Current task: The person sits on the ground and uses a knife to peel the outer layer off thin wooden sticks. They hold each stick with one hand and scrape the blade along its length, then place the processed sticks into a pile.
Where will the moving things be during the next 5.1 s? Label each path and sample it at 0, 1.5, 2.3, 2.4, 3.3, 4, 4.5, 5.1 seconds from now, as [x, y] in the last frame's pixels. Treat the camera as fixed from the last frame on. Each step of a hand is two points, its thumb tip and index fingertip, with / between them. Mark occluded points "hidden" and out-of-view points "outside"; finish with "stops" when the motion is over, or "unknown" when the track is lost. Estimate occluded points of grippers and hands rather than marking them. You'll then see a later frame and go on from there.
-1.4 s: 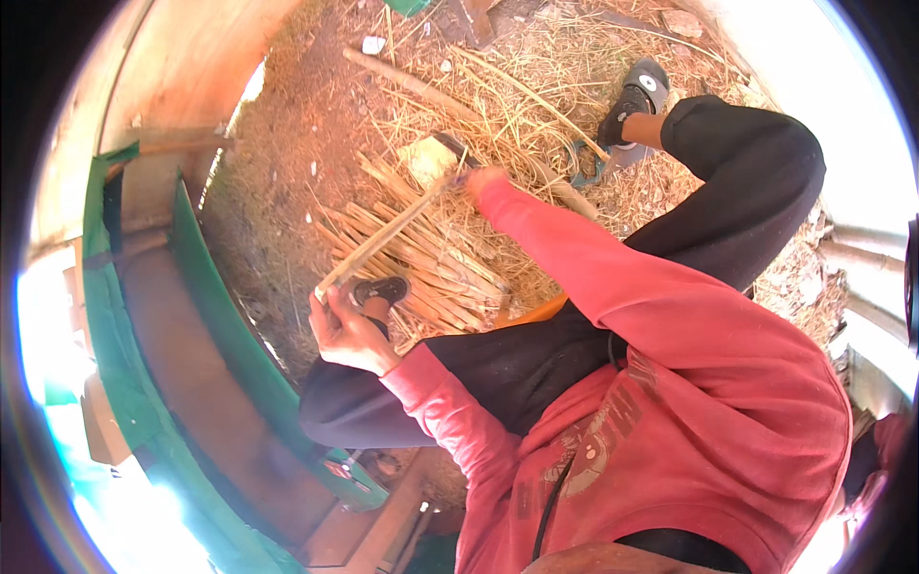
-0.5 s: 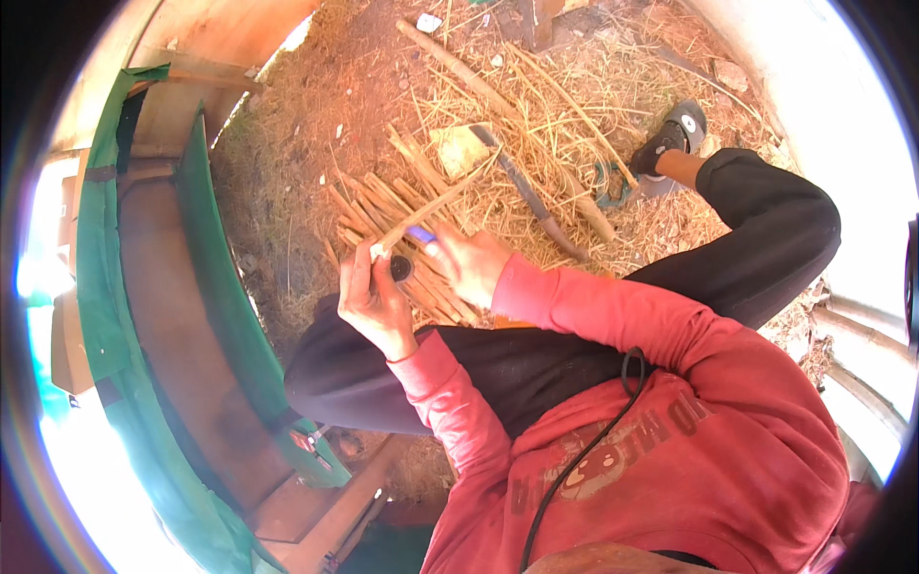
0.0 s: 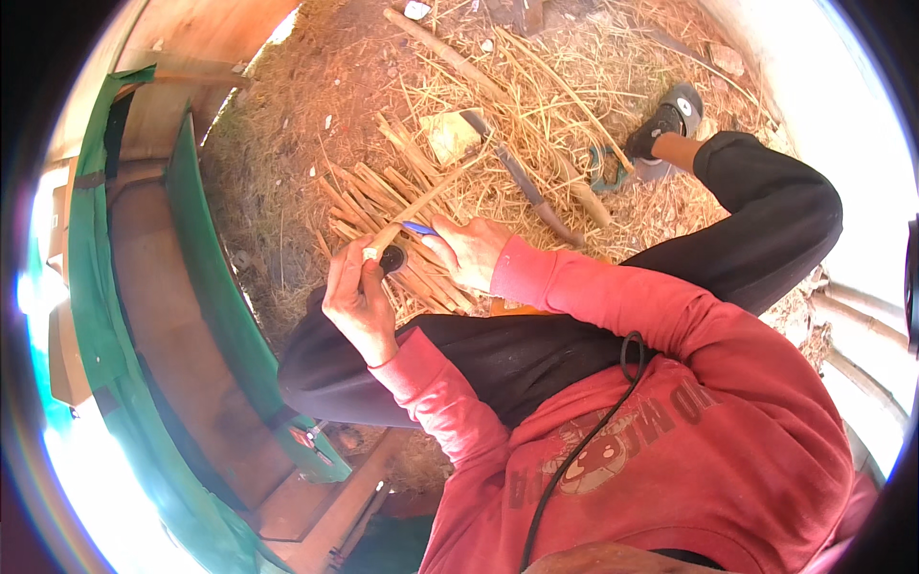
small blue-handled knife: [414, 227] [417, 211] [426, 207] [446, 195] [429, 201] [432, 205] [422, 199] [504, 163]
left hand: [370, 257]/[364, 238] [371, 243]/[360, 234] [376, 245]/[365, 238] [373, 244]/[361, 235] [360, 243]/[347, 240] [352, 244]/[339, 238] [359, 238]/[344, 235] [355, 250]/[337, 240]
right hand: [432, 244]/[442, 229] [432, 226]/[446, 224] [441, 214]/[454, 214] [453, 206]/[465, 207] [441, 217]/[454, 211] [437, 222]/[451, 218] [435, 213]/[445, 210] [505, 170]/[514, 182]

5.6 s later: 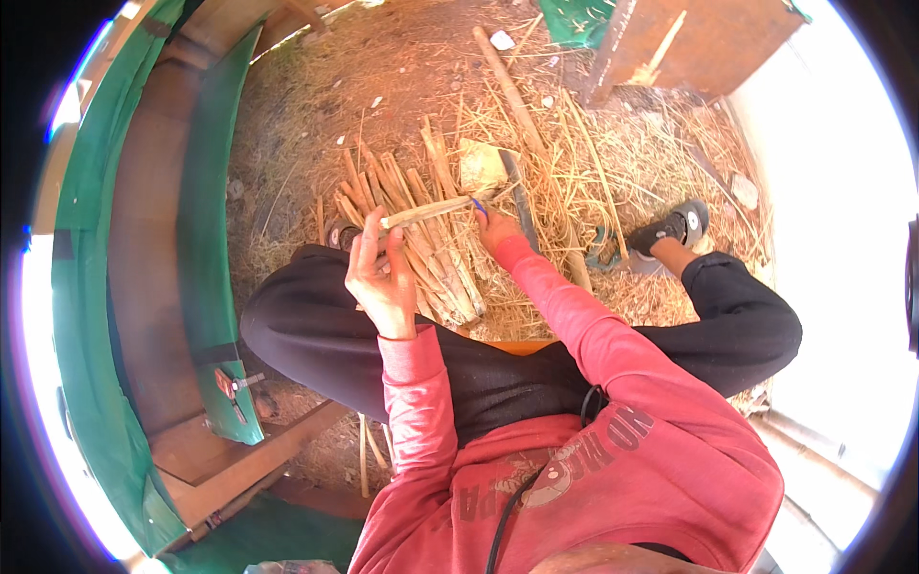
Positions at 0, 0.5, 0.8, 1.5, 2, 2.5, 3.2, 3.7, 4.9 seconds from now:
thin pale wooden stick: [431, 210] [422, 212] [435, 215] [422, 222] [418, 217] [388, 213] [309, 164] [320, 163] [431, 286]
small blue-handled knife: [477, 205] [549, 177] [468, 205] [454, 229] [462, 253] [490, 179] [468, 198] [483, 193] [457, 282]
left hand: [394, 227]/[379, 205] [379, 226]/[369, 219] [392, 226]/[386, 212] [400, 235]/[390, 222] [386, 237]/[374, 223] [323, 207]/[320, 209] [140, 47]/[160, 61] [136, 66]/[156, 72] [367, 307]/[368, 297]
right hand: [478, 210]/[488, 214] [543, 183]/[558, 190] [478, 221]/[482, 221] [464, 242]/[470, 232] [468, 266]/[482, 263] [485, 201]/[492, 200] [453, 235]/[460, 209] [470, 214]/[477, 193] [461, 290]/[465, 288]

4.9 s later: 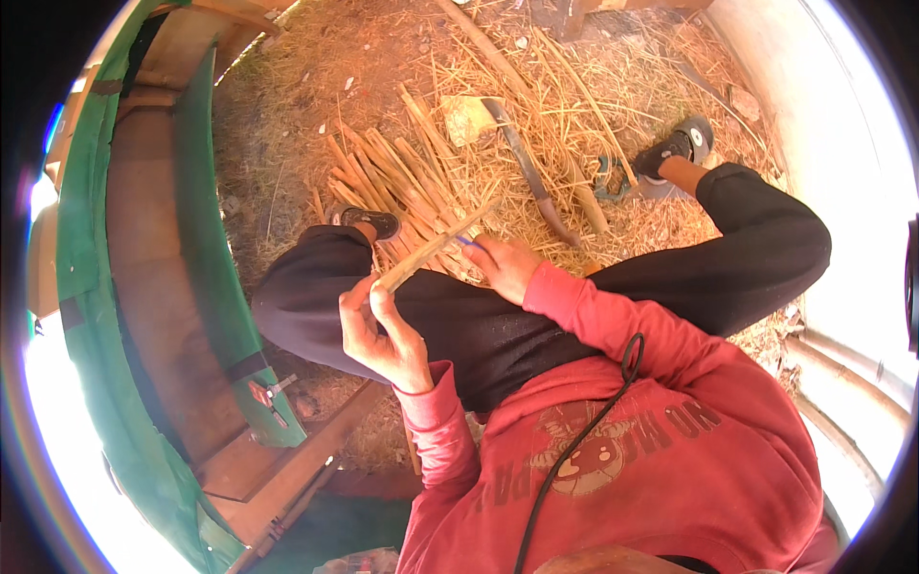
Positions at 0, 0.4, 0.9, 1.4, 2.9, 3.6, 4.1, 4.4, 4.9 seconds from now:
thin pale wooden stick: [431, 248] [436, 254] [461, 198] [460, 211] [467, 213] [460, 214] [449, 209] stops
small blue-handled knife: [462, 241] [509, 171] [521, 153] [448, 249] [430, 242] [474, 195] [444, 220] [468, 201] [466, 195]
left hand: [369, 284]/[370, 275] [386, 300]/[377, 281] [412, 258]/[404, 249] [430, 268]/[415, 260] [407, 247]/[403, 241] [411, 242]/[405, 237] [409, 238]/[405, 233] stops
right hand: [468, 248]/[473, 245] [509, 183]/[506, 182] [519, 172]/[514, 178] [458, 264]/[464, 247] [435, 254]/[440, 225] [469, 218]/[477, 209] [442, 235]/[453, 220] [463, 221]/[476, 211] [469, 202]/[483, 201]

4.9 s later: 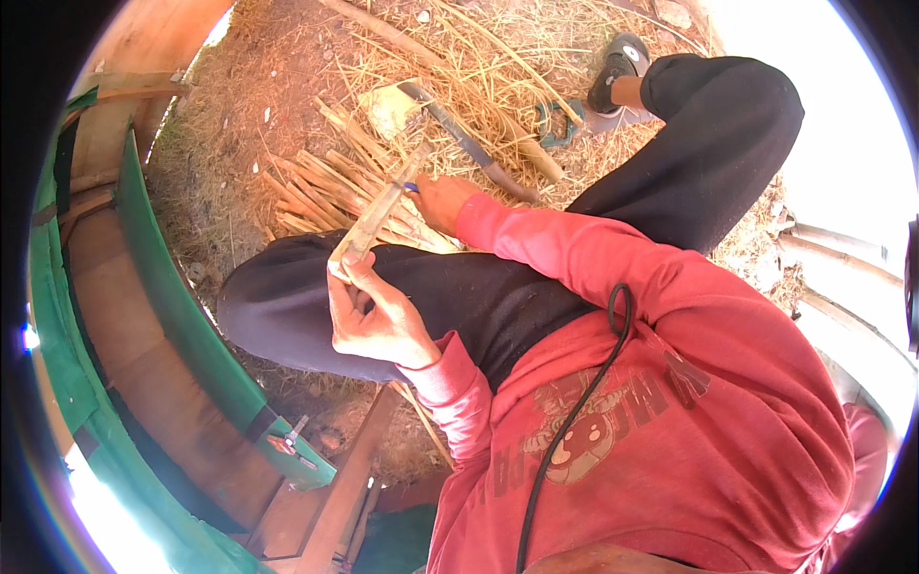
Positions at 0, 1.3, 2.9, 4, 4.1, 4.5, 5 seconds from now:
thin pale wooden stick: [382, 205] [370, 218] [368, 207] [365, 213] [366, 211] [365, 216] [364, 227]
small blue-handled knife: [408, 187] [392, 211] [440, 107] [366, 233] [361, 245] [356, 255] [401, 187]
left hand: [348, 254]/[344, 249] [333, 271]/[334, 266] [327, 272]/[326, 268] [332, 270]/[325, 263] [334, 265]/[327, 258] [333, 268]/[337, 266] [335, 265]/[335, 262]
right hand: [411, 192]/[427, 187] [402, 222]/[403, 204] [445, 115]/[448, 108] [377, 248]/[376, 227] [376, 259]/[376, 238] [376, 273]/[378, 252] [403, 204]/[403, 189]

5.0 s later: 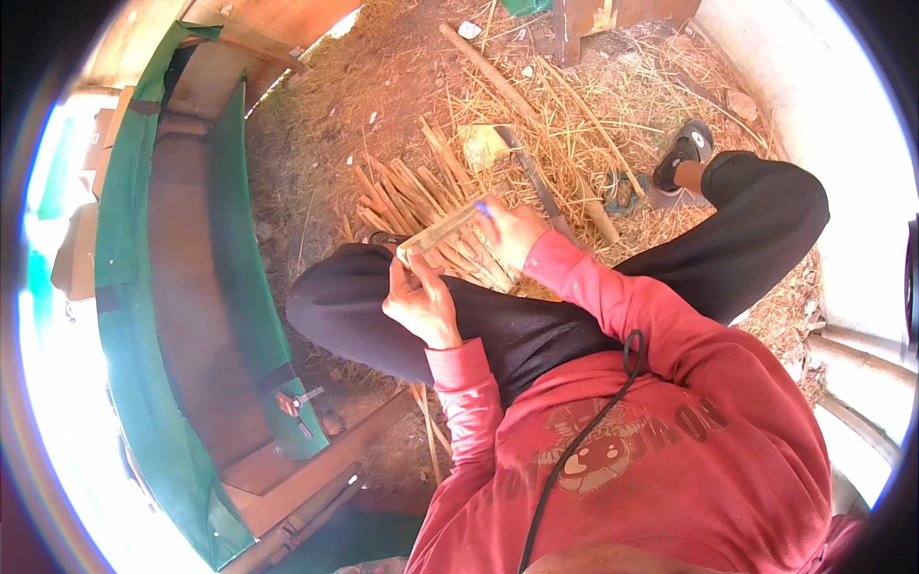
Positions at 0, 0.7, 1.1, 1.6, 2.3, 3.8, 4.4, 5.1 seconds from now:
thin pale wooden stick: [445, 227] [454, 217] [450, 220] [453, 217] [457, 210] stops
small blue-handled knife: [481, 208] [484, 219] [478, 218] [512, 207] [493, 224] [484, 215] [499, 199] [479, 208]
right hand: [479, 222]/[482, 210] [490, 230]/[492, 218] [485, 226]/[489, 217] [518, 214]/[521, 212] [496, 232]/[499, 224] [483, 220]/[499, 225] [495, 200]/[511, 205] [482, 207]/[490, 210]

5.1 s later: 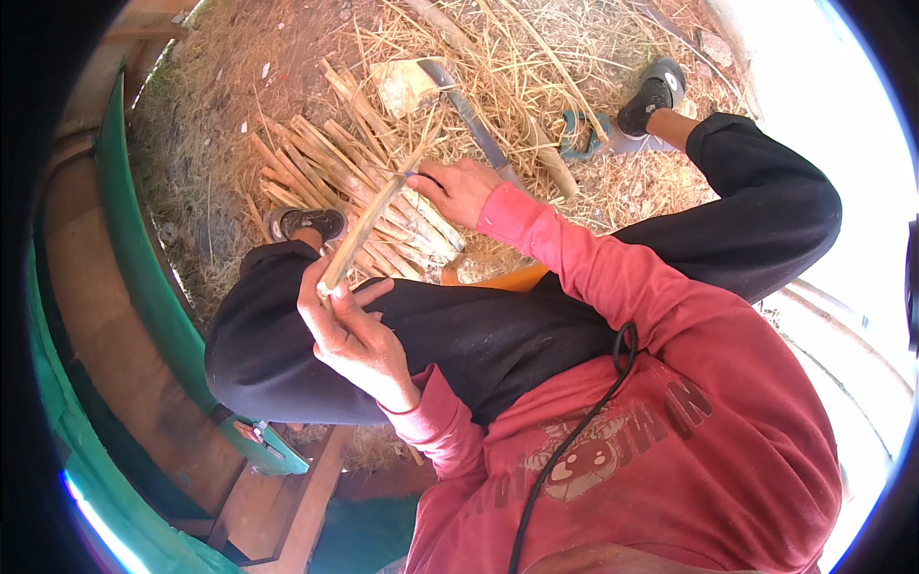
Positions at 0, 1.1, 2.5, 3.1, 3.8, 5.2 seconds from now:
thin pale wooden stick: [379, 205] [368, 205] [378, 195] [359, 209] [378, 199] [349, 172]
small blue-handled knife: [409, 175] [384, 191] [480, 128] [433, 155] [536, 242] [536, 242]
long dark machete with wooden handle: [480, 133] [480, 133] [480, 133] [480, 133] [486, 124] [471, 165]
left hand: [329, 282]/[315, 259] [323, 267]/[315, 255] [324, 261]/[316, 249] [309, 262]/[302, 255] [317, 253]/[311, 245] [301, 183]/[284, 180]
right hand: [414, 176]/[424, 174] [400, 196]/[405, 185] [445, 132]/[451, 132] [425, 147]/[428, 139] [460, 158]/[473, 149] [503, 180]/[519, 172]

